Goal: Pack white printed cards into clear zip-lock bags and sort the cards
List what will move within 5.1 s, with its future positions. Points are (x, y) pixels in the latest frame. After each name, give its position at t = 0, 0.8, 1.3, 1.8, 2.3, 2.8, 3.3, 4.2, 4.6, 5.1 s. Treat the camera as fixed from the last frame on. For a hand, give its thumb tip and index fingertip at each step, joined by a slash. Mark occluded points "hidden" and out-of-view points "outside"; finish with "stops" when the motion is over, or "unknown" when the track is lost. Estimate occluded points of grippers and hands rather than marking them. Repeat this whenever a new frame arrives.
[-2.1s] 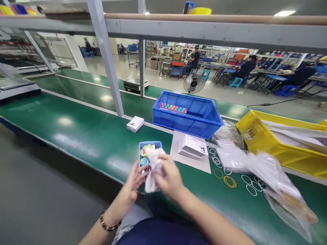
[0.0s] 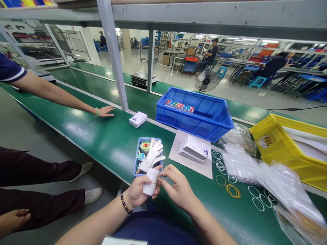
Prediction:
white work gloves: (152, 154) (152, 154) (152, 154) (152, 154) (152, 154) (152, 154) (152, 154) (152, 149) (153, 147) (155, 153)
rubber-banded bundle of white paper slips: (151, 182) (153, 189) (153, 202) (154, 201) (156, 204) (154, 209) (151, 208) hidden hidden hidden
small white paper slip: hidden hidden hidden hidden hidden (172, 196) (191, 187) (188, 182) stops
black marker pen: hidden hidden hidden hidden hidden hidden hidden hidden (161, 156) (202, 167)
left hand: (152, 181)/(162, 174) (156, 195)/(166, 177) (157, 207)/(160, 201) (156, 209)/(163, 197) (158, 211)/(166, 197) (155, 221)/(168, 204) (158, 201)/(161, 198) unknown
right hand: (163, 178)/(158, 179) (162, 183)/(161, 188) (161, 191)/(163, 197) (163, 189)/(165, 194) (165, 188)/(164, 194) (174, 183)/(178, 187) (193, 196)/(193, 193) (158, 166)/(158, 158) (163, 159)/(161, 158) (212, 167)/(210, 164)

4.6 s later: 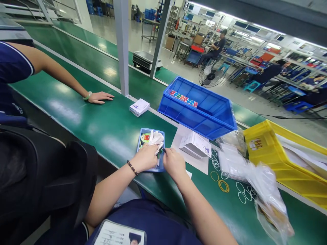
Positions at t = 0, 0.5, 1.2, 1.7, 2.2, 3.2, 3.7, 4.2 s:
small white paper slip: (189, 174) (189, 174) (189, 174) (189, 174) (189, 174) (186, 177) (197, 197) (192, 195)
black marker pen: (163, 150) (212, 168) outside outside outside outside (226, 211) (214, 207)
small black marker cap: hidden hidden hidden hidden hidden (186, 205) (185, 214) (187, 220)
left hand: (154, 155)/(161, 149) (163, 157)/(164, 144) (174, 157)/(162, 139) outside outside (186, 201)/(192, 192) (188, 213)/(195, 205) (191, 217)/(195, 205)
right hand: (166, 154)/(163, 151) (224, 170)/(220, 165) outside/(241, 238) outside outside outside (229, 204)/(207, 193) (199, 189)/(197, 195)

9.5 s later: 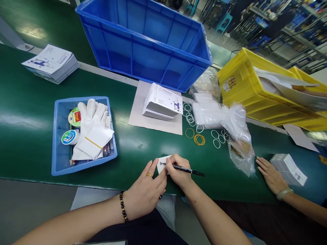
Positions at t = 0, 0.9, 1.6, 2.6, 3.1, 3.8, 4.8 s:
left hand: (165, 189)/(168, 175) (165, 189)/(168, 175) (164, 190)/(168, 175) (172, 189)/(174, 171) stops
right hand: (168, 158)/(172, 168) (170, 157)/(173, 168) (170, 157)/(174, 168) (173, 156)/(178, 166) (171, 158)/(176, 167) (173, 156)/(177, 165) (174, 155)/(178, 165)

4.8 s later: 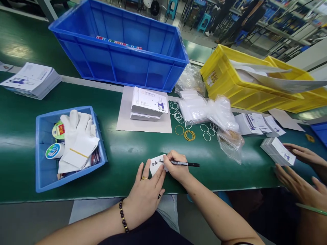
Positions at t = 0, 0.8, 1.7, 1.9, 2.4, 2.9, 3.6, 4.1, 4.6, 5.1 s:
black marker pen: (180, 163) (183, 162) (192, 161) (190, 162) (184, 162) (187, 161) (205, 173) (187, 166) (186, 166) (195, 174)
left hand: (165, 188)/(167, 169) (164, 189)/(166, 170) (165, 189)/(167, 172) (166, 189)/(166, 171) (166, 188)/(166, 171) (166, 189)/(166, 171) (166, 190)/(166, 174) (166, 190)/(165, 174) (165, 191)/(165, 174) (164, 194)/(163, 178)
right hand: (165, 154)/(170, 163) (167, 153)/(172, 162) (174, 151)/(175, 153) (170, 154)/(173, 160) (167, 154)/(172, 163) (169, 152)/(175, 162) (186, 159)/(184, 160) (169, 156)/(175, 162) (168, 156)/(174, 164) (178, 162)/(177, 165)

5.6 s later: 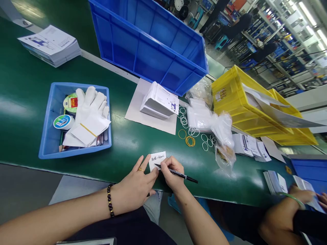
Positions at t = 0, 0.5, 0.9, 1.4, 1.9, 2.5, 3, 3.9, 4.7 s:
left hand: (157, 191)/(161, 173) (157, 191)/(158, 172) (151, 186)/(158, 171) (153, 189)/(159, 171) stops
right hand: (161, 161)/(166, 170) (163, 161)/(165, 169) (168, 158)/(165, 164) (163, 160)/(166, 166) (161, 161)/(164, 170) (162, 161)/(165, 170) (163, 160)/(167, 169) (165, 159)/(168, 167) (167, 158)/(170, 167)

